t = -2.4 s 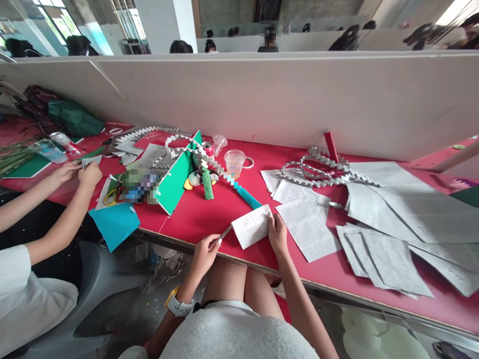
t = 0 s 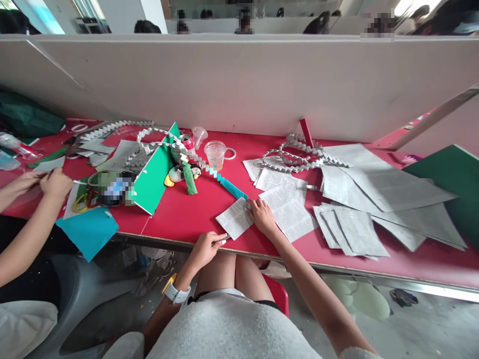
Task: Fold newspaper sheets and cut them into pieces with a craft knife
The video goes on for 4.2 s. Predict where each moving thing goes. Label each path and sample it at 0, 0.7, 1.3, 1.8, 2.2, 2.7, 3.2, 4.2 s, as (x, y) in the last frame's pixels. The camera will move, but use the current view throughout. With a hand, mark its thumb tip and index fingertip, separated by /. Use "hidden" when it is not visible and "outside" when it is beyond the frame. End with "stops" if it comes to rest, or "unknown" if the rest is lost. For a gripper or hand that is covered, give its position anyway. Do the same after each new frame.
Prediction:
metal craft knife: (223, 239) (223, 241) (223, 244) (222, 244) (221, 250) (191, 220) (216, 204) (215, 221)
left hand: (224, 240)/(228, 233) (216, 245)/(223, 239) (213, 248)/(220, 241) (209, 249)/(216, 243) (206, 253)/(214, 247) (187, 229)/(187, 225) (213, 216)/(216, 219) (223, 230)/(217, 233)
right hand: (247, 208)/(248, 201) (247, 208)/(248, 201) (247, 209)/(248, 202) (248, 209)/(247, 202) (248, 209)/(248, 201) (242, 226)/(242, 215) (243, 229)/(244, 217) (263, 236)/(249, 228)

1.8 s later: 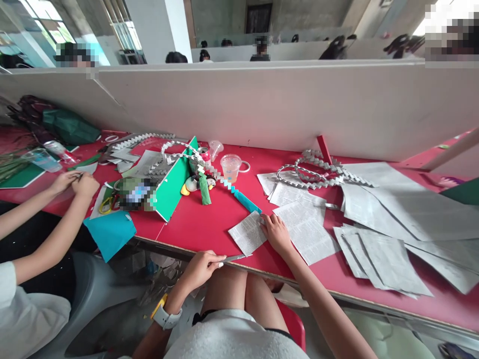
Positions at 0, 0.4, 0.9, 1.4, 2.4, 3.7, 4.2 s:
metal craft knife: (234, 258) (233, 264) (205, 230) (229, 215) (229, 233) (248, 243) (233, 238)
folded newspaper sheet: (249, 233) (248, 234) (247, 234) (249, 241) (251, 236) (262, 255) (257, 250)
left hand: (220, 262)/(228, 256) (218, 265)/(226, 261) (200, 238)/(200, 234) (226, 227)/(229, 231) (236, 243)/(230, 246) (231, 246)/(243, 240) (226, 240)/(238, 233)
right hand: (261, 223)/(261, 216) (262, 223)/(261, 215) (256, 242)/(255, 229) (256, 245)/(258, 231) (278, 254)/(263, 243) (285, 253)/(283, 229) (280, 266)/(265, 256)

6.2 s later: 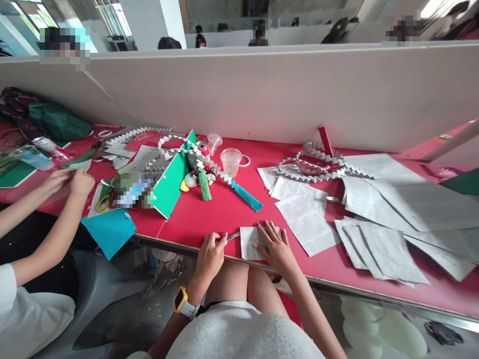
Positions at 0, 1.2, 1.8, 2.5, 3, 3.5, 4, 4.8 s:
metal craft knife: (231, 237) (235, 234) (233, 233) (231, 235) (229, 235) (214, 222) (210, 221) (210, 221)
folded newspaper sheet: (257, 242) (256, 243) (257, 243) (257, 243) (258, 243) (259, 243) (258, 240) (251, 232)
left hand: (221, 243)/(228, 233) (227, 237)/(234, 230) (219, 238)/(229, 229) (216, 240)/(226, 231) (213, 241)/(221, 232) (202, 233)/(207, 222) (249, 240)/(245, 234) (261, 243)/(238, 211)

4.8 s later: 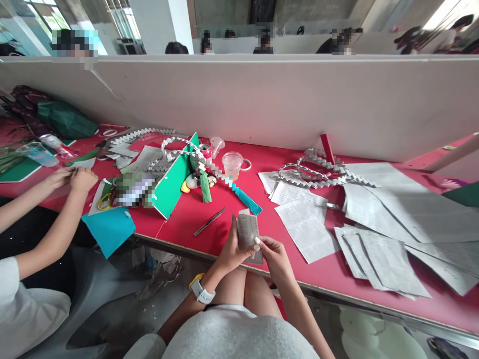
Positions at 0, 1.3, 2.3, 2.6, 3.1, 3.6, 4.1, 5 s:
left hand: (259, 247)/(237, 214) (233, 231)/(228, 223) (241, 233)/(238, 233) (237, 225)/(233, 227) (235, 221)/(231, 225) (233, 220)/(231, 221) (235, 222)/(234, 207) (239, 230)/(245, 218)
right hand: (255, 240)/(251, 242) (273, 233)/(276, 244) (277, 235)/(275, 232) (276, 229)/(274, 231) (275, 227)/(273, 227) (273, 227)/(271, 231) (268, 228)/(268, 213) (256, 234)/(253, 219)

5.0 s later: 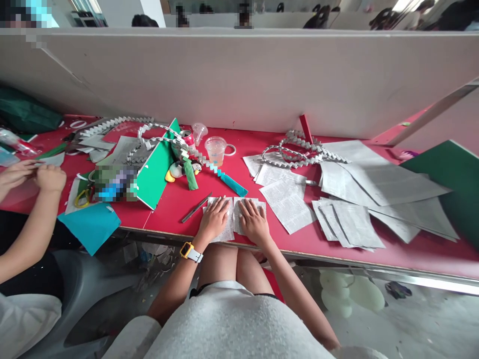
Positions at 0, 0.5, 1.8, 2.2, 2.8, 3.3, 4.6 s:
metal craft knife: (195, 208) (195, 208) (193, 200) (190, 201) (218, 215) (225, 215) (224, 217)
left hand: (226, 214)/(231, 202) (225, 214)/(230, 202) (189, 207)/(187, 203) (187, 211)/(189, 205) (207, 224)/(212, 219) (211, 228)/(217, 220) (212, 229)/(218, 220)
right hand: (242, 216)/(239, 202) (242, 216)/(240, 202) (250, 219)/(246, 208) (245, 221)/(247, 211) (248, 216)/(242, 206) (246, 217)/(234, 208) (245, 217)/(235, 206)

